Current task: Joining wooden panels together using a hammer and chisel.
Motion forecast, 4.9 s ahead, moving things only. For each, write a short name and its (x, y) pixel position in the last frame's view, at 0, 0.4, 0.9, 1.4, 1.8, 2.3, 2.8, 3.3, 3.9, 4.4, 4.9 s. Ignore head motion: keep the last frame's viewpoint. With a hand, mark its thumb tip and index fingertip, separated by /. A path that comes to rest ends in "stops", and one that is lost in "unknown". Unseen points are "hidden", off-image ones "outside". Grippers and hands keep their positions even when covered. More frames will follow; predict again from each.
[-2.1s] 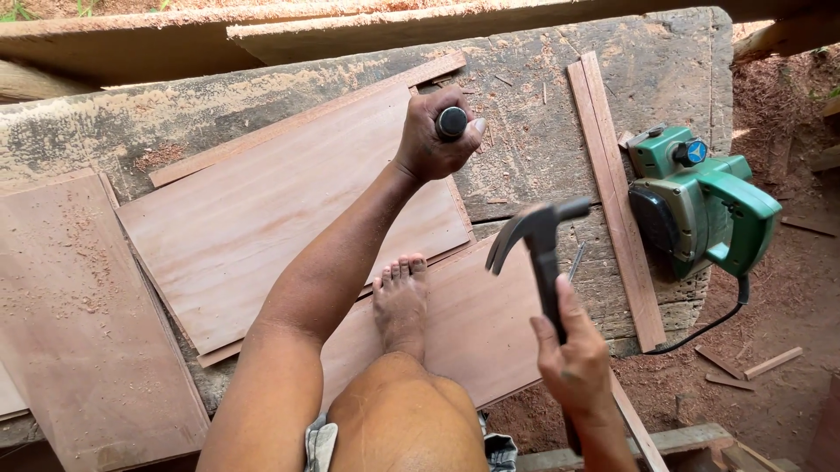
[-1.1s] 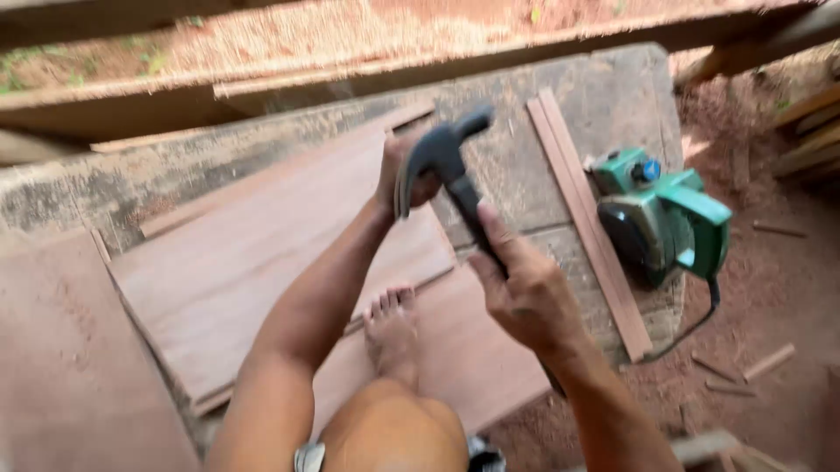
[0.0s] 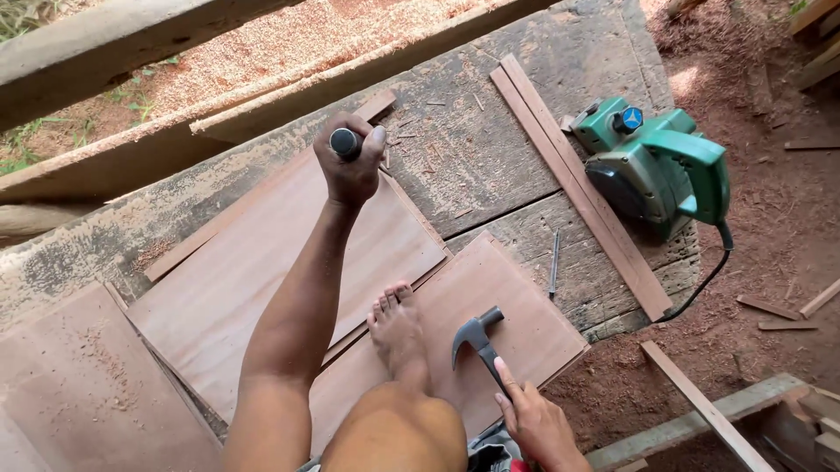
black claw hammer: (490, 357) (487, 355) (484, 362) (485, 359) (492, 324) (526, 206) (466, 193) (516, 216) (498, 340) (499, 357) (499, 358)
black-handled chisel: (345, 143) (359, 146) (365, 144) (378, 155) (387, 171) (385, 176) (387, 178) (392, 159) (359, 146) (372, 145) (382, 154)
left hand: (379, 129)/(371, 139) (391, 138)/(382, 148) (398, 140)/(386, 155) (406, 151)/(392, 161) (412, 164)/(397, 169) (409, 167)/(396, 175) (413, 172)/(397, 174) (418, 149)/(406, 152) (380, 118)/(374, 135) (406, 139)/(394, 154) (413, 147)/(402, 160)
right hand: (499, 401)/(499, 357) (496, 398)/(496, 353) (493, 404)/(494, 358) (493, 398)/(494, 357) (498, 365)/(505, 321) (510, 292)/(555, 223) (463, 292)/(485, 227) (455, 257)/(462, 200) (505, 380)/(513, 338) (504, 398)/(512, 358) (505, 399)/(511, 358)

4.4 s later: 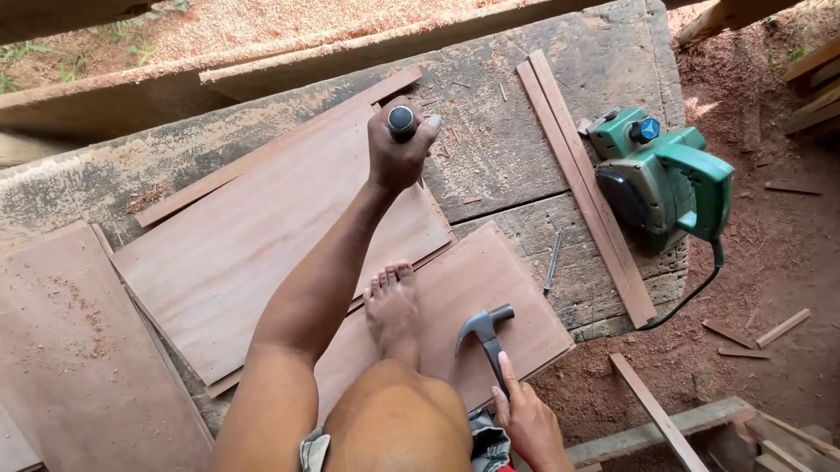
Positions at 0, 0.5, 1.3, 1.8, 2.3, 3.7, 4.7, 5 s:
black claw hammer: (493, 351) (493, 353) (506, 335) (602, 224) (571, 237) (494, 358) (519, 300) (633, 277)
black-handled chisel: (402, 122) (411, 133) (422, 166) (423, 178) (427, 177) (408, 134) (433, 180) (429, 188)
left hand: (436, 121)/(422, 134) (443, 130)/(430, 142) (451, 160)/(436, 165) (448, 169)/(435, 173) (453, 171)/(439, 171) (443, 133)/(427, 149) (460, 175)/(439, 182) (457, 180)/(439, 186)
right hand: (495, 391)/(506, 354) (496, 393)/(506, 353) (509, 375)/(521, 336) (562, 301)/(640, 253) (482, 267)/(491, 214) (496, 399)/(508, 360) (517, 343)/(537, 304) (595, 334)/(658, 288)

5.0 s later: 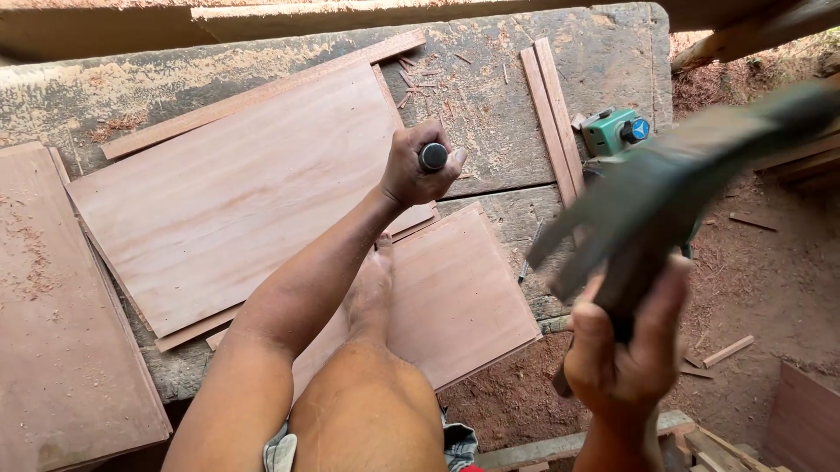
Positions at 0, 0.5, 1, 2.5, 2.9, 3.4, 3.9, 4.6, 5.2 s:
black claw hammer: (637, 256) (576, 238) (501, 302) (576, 229) (484, 224) (479, 237) (516, 305) (522, 291) (491, 234)
black-handled chisel: (433, 157) (434, 159) (421, 131) (443, 162) (441, 158) (437, 154) (434, 148) (445, 163) hidden
left hand: (463, 153)/(443, 157) (460, 160)/(443, 155) (446, 115)/(431, 121) (475, 158)/(456, 162) (472, 170)/(454, 169) (470, 196)/(461, 191) (470, 142)/(452, 153) (475, 162)/(453, 168) (478, 170)/(460, 174)
right hand: (590, 310)/(660, 267) (524, 283)/(579, 240) (494, 331)/(516, 293) (553, 293)/(602, 245) (491, 273)/(507, 220) (485, 271)/(503, 225) (509, 341)/(532, 305) (511, 326)/(538, 285) (501, 285)/(522, 238)

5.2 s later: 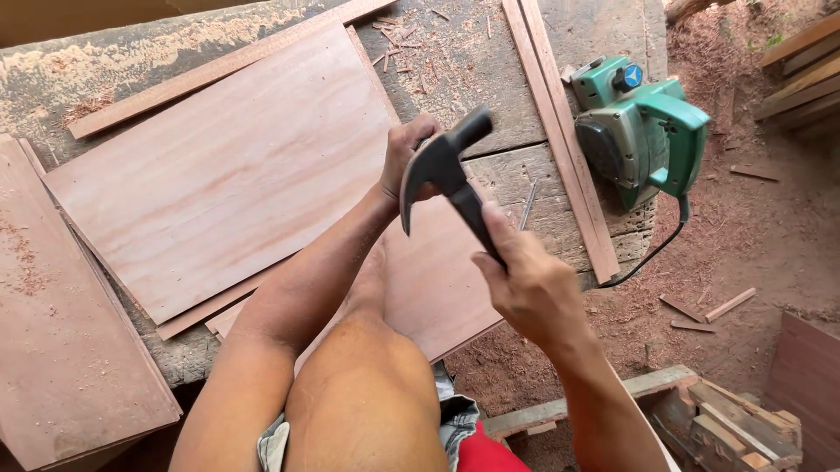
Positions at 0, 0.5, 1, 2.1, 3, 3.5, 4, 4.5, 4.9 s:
black claw hammer: (469, 206) (453, 209) (516, 255) (487, 230) (527, 290) (518, 291) (573, 250) (488, 250) (508, 265)
black-handled chisel: hidden hidden (414, 140) (436, 179) (426, 129) (435, 160) (437, 170) (441, 165) (445, 160)
left hand: (457, 143)/(438, 148) (453, 154)/(435, 156) (447, 131)/(430, 142) (462, 177)/(453, 170) (463, 127)/(445, 133) (467, 161)/(448, 165) (465, 165)/(448, 169) (468, 189)/(459, 187) (474, 151)/(458, 157)
right hand: (483, 259)/(500, 208) (468, 263)/(478, 217) (509, 297)/(533, 249) (491, 278)/(508, 224) (515, 326)/(541, 286) (508, 330)/(534, 285) (549, 305)/(611, 252) (492, 286)/(511, 238) (501, 304)/(521, 259)

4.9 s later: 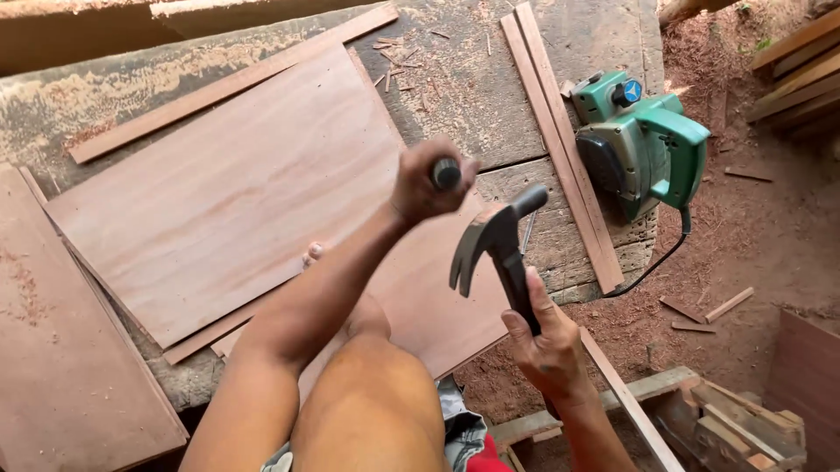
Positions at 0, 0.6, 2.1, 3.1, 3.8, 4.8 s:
black claw hammer: (512, 275) (530, 272) (588, 283) stops
black-handled chisel: (446, 173) (433, 157) (508, 263) (465, 241) (449, 222) (421, 173)
left hand: (476, 163)/(459, 169) (463, 158)/(443, 160) (498, 334)/(508, 334) (377, 166)/(353, 127) stops
right hand: (506, 314)/(524, 269) (520, 317)/(550, 267) (520, 275)/(486, 260) (475, 279)/(482, 251) (459, 256)/(463, 227) (435, 209)/(439, 180)

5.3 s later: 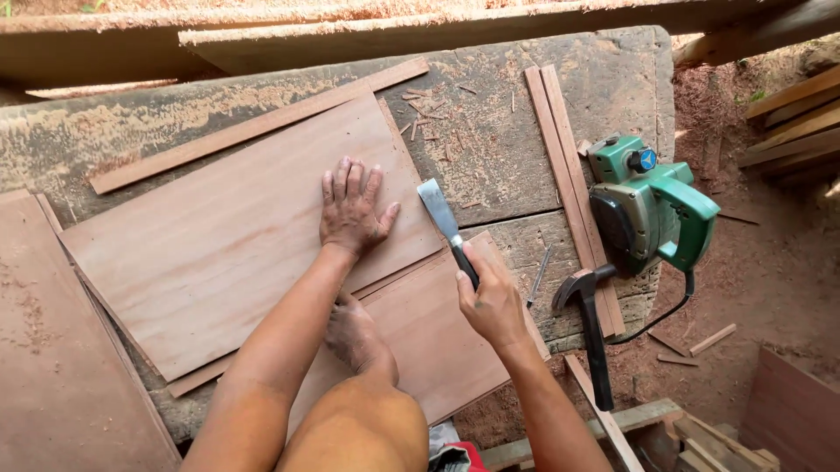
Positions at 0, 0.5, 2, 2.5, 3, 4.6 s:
black-handled chisel: (453, 237) (448, 222) (546, 174) stops
left hand: (395, 206)/(375, 167) (395, 206)/(376, 168) (397, 207)/(379, 168) (399, 205)/(382, 167) (325, 227)/(312, 200) unknown
right hand: (462, 268)/(467, 241) (458, 257)/(464, 229) (523, 213)/(549, 195) (548, 204)/(584, 188) (465, 286)/(484, 252) (473, 275)/(491, 236)

